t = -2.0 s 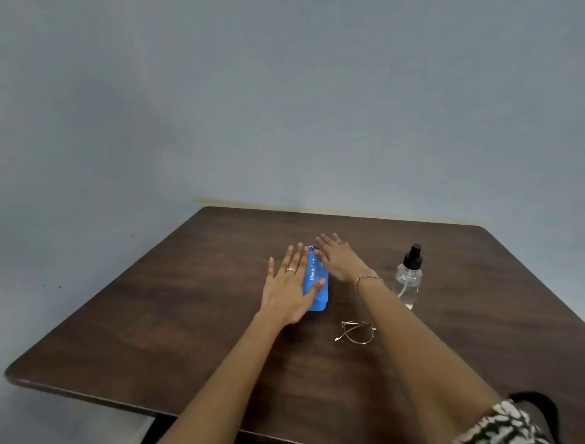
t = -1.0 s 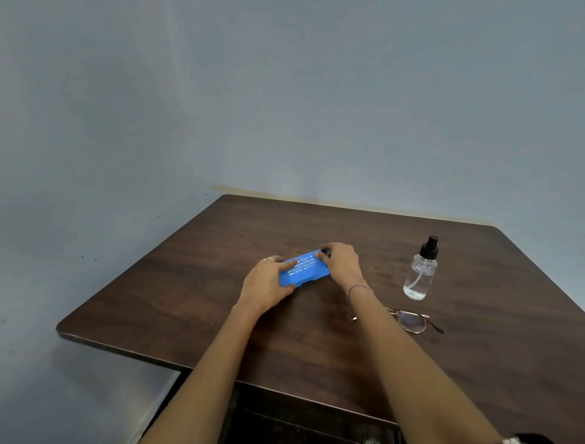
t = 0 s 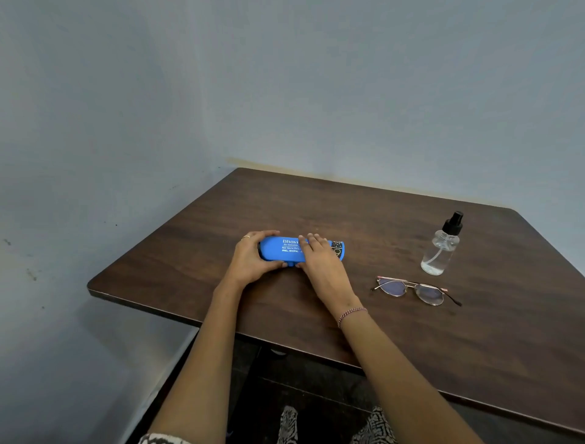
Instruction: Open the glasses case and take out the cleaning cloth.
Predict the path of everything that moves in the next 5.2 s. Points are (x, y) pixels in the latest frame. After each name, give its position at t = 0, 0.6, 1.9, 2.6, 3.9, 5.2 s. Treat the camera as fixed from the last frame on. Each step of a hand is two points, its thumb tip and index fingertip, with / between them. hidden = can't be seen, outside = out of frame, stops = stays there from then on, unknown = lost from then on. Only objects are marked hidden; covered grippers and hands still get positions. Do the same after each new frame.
yellow cleaning cloth: hidden (304, 255) (304, 255) (314, 252) (349, 262) (336, 282)
left hand: (287, 265)/(279, 233) (287, 268)/(271, 225) (276, 250)/(284, 246) (274, 248)/(283, 242) (324, 265)/(325, 267) (327, 285)/(332, 264)
right hand: (300, 258)/(302, 229) (301, 236)/(304, 225) (338, 246)/(343, 248) (351, 245)/(342, 243) (360, 226)/(366, 219) (339, 278)/(339, 260)

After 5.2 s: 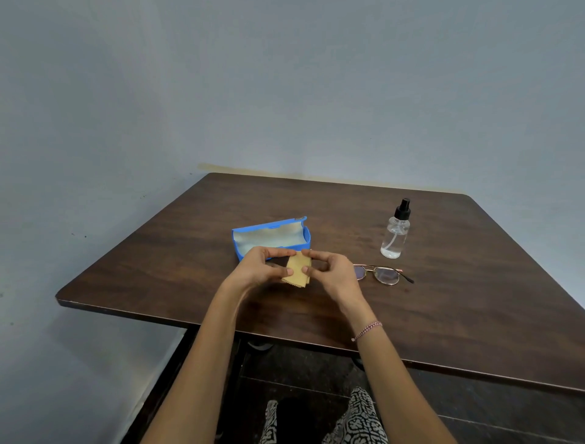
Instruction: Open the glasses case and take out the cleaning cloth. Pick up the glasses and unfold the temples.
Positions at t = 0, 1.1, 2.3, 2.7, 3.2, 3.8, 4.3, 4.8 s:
metal-framed glasses: (371, 273) (371, 273) (372, 274) (372, 275) (373, 271) (376, 266) (373, 264) (353, 267)
left hand: (292, 274)/(296, 255) (356, 250)/(360, 245) (355, 261)/(361, 260) (356, 265)/(362, 264) (351, 250)/(352, 249) (343, 245)/(346, 240) (339, 243)/(340, 237) (320, 248)/(319, 247)
right hand: (303, 267)/(302, 250) (384, 243)/(381, 236) (399, 272)/(393, 267) (398, 273)/(393, 268) (401, 273)/(396, 271) (404, 263)/(402, 262) (400, 257)/(398, 255) (382, 262)/(382, 256)

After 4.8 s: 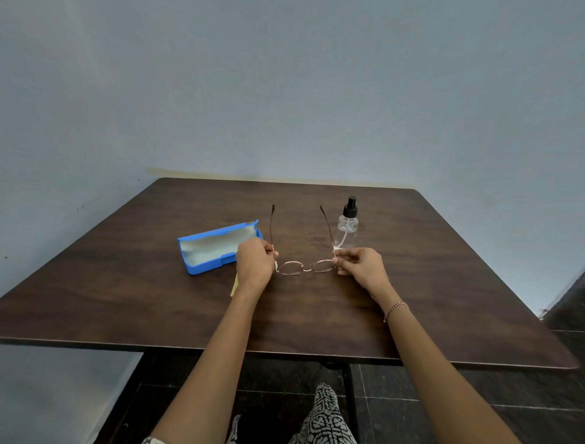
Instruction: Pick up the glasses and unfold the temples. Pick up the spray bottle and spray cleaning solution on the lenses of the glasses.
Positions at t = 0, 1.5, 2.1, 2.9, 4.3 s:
metal-framed glasses: (307, 267) (303, 262) (303, 262) (307, 263) (334, 225)
clear spray bottle with black nozzle: (347, 226) (351, 224) (363, 219) (380, 230) (356, 235)
left hand: (274, 251)/(273, 250) (355, 231)/(352, 214) (367, 225)/(358, 203) (271, 256)/(264, 247) (316, 213)/(314, 208)
right hand: (334, 261)/(335, 254) (352, 229)/(360, 208) (363, 217)/(382, 188) (381, 215)/(390, 194) (346, 237)/(346, 210)

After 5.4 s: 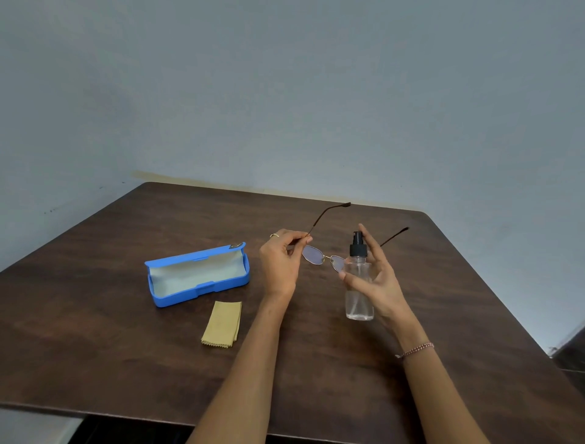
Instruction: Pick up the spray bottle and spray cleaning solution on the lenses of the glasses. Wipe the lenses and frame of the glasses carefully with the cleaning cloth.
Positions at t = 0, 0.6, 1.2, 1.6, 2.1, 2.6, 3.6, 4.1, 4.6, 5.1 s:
metal-framed glasses: (328, 259) (325, 256) (326, 257) (323, 253) (333, 249) (341, 249) (340, 249) (304, 231) (265, 231) (282, 235)
clear spray bottle with black nozzle: (359, 277) (358, 282) (360, 278) (377, 277) (371, 272) (367, 272) (386, 267) stops
left hand: (308, 239)/(306, 233) (304, 236)/(302, 230) (306, 237)/(303, 232) (301, 235)/(300, 229) (301, 236)/(301, 239) (313, 255)/(312, 258) (311, 252)/(310, 256) (271, 231)/(268, 235) (233, 230)/(227, 234) (251, 232)/(246, 234)
right hand: (335, 275)/(357, 226) (341, 281)/(350, 233) (345, 279)/(351, 237) (362, 278)/(372, 239) (360, 276)/(367, 230) (356, 274)/(359, 234) (364, 265)/(401, 227) (362, 251)/(388, 225) (218, 317)/(222, 295) (229, 317)/(231, 309)

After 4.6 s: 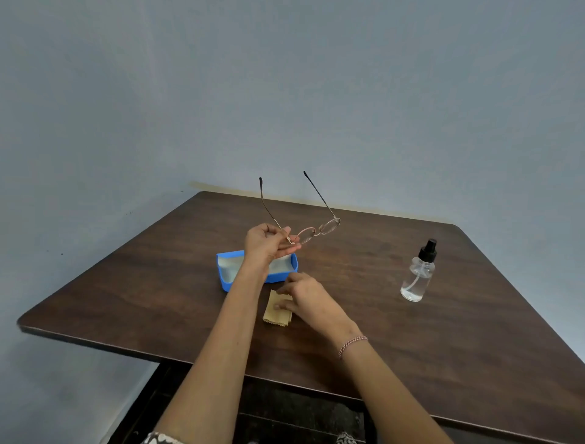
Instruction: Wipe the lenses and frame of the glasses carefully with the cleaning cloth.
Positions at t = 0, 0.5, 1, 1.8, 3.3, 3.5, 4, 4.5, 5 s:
yellow cleaning cloth: (279, 308) (285, 309) (360, 238) (345, 254) (346, 230) (347, 230) (354, 229) stops
metal-framed glasses: (317, 232) (330, 236) (351, 261) (353, 262) (351, 235) (353, 232) (358, 235) (355, 229) (351, 224)
left hand: (289, 230)/(285, 233) (302, 233)/(299, 234) (329, 246)/(326, 248) (335, 245)/(333, 247) (350, 242)/(354, 223) (348, 242)/(355, 224) (352, 248)/(358, 234) (351, 244)/(353, 222) (350, 239)/(349, 216)
right hand: (275, 301)/(276, 285) (284, 302)/(284, 297) (361, 236)/(363, 233) (337, 273)/(339, 252) (349, 240)/(346, 227) (354, 241)/(350, 225) (363, 244)/(351, 222) (356, 240)/(353, 220) (352, 239)/(349, 228)

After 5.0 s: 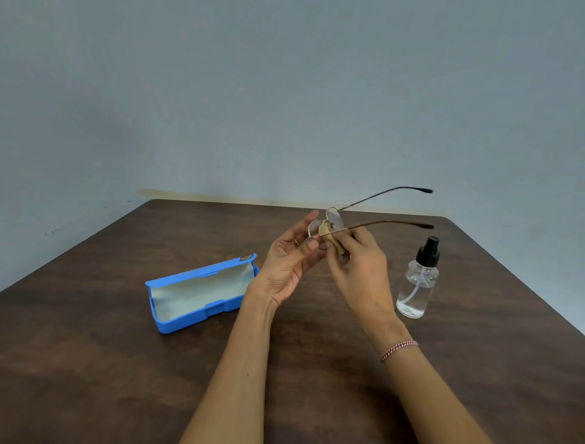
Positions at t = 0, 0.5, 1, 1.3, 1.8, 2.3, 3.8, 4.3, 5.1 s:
yellow cleaning cloth: (327, 232) (322, 237) (320, 233) (321, 240) (330, 239) (327, 236) (320, 239) (325, 235) (344, 231)
metal-framed glasses: (325, 224) (321, 224) (325, 231) (326, 232) (328, 232) (328, 230) (317, 222) (326, 226) (340, 238)
right hand: (330, 244)/(325, 230) (325, 244)/(321, 228) (327, 244)/(320, 225) (323, 238)/(316, 233) (331, 243)/(326, 230) (333, 244)/(326, 225) (322, 247)/(315, 229) (332, 243)/(326, 227) (357, 239)/(342, 223)

